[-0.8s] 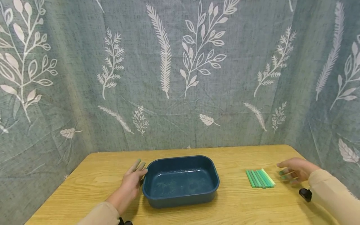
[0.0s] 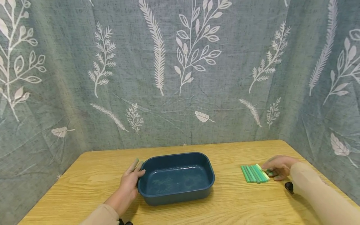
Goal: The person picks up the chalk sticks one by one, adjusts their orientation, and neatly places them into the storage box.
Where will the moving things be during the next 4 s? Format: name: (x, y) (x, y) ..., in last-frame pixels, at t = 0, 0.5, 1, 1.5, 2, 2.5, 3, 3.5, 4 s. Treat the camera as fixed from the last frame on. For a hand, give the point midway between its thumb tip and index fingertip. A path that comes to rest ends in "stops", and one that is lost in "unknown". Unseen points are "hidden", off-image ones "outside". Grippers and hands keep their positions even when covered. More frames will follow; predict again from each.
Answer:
pale yellow-green chalk stick: (263, 171) (263, 172) (264, 171) (264, 166) (261, 159) (254, 156) (245, 154) (235, 150) (222, 152)
right hand: (254, 166) (254, 168) (254, 167) (254, 165) (249, 157) (243, 155) (234, 152) (224, 149) (212, 150)

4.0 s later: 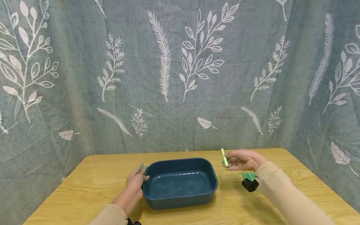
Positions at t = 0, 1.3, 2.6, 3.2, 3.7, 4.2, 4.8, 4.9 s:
pale yellow-green chalk stick: (224, 157) (189, 158) (166, 178) (158, 183) (155, 187) stops
right hand: (215, 155) (184, 155) (159, 176) (153, 180) (160, 170) (177, 160) (194, 160) (196, 160)

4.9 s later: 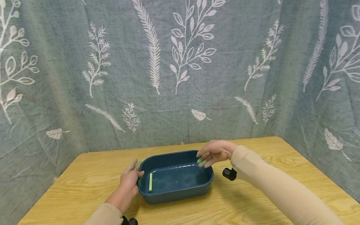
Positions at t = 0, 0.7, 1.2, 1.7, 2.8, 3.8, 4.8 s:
green chalk stick: (257, 169) (257, 169) (257, 169) (257, 169) (257, 169) (259, 168) (252, 157)
right hand: (190, 154) (205, 154) (215, 155) (229, 155) (248, 159) (249, 165) (241, 155)

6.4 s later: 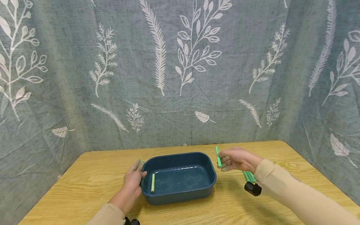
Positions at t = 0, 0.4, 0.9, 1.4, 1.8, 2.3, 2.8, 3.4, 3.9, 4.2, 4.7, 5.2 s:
green chalk stick: (218, 156) (209, 156) (201, 155) (191, 158) (181, 166) (172, 170) (165, 176) (157, 183) stops
right hand: (210, 155) (200, 155) (193, 153) (184, 157) (174, 164) (165, 167) (158, 174) (152, 178) (160, 164) (166, 158) (184, 155) (202, 157)

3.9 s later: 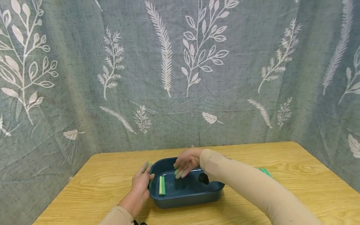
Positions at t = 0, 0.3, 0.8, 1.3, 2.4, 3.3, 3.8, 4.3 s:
right hand: (167, 166) (173, 159) (191, 157) (210, 159) (250, 164) (262, 166) (259, 170) (260, 172)

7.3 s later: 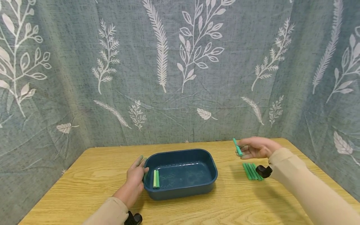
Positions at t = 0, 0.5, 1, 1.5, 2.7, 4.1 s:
teal-green chalk stick: (238, 147) (225, 145) (211, 143) (199, 147) (177, 166) (161, 180)
right hand: (227, 144) (215, 142) (203, 141) (190, 145) (169, 164) (156, 174)

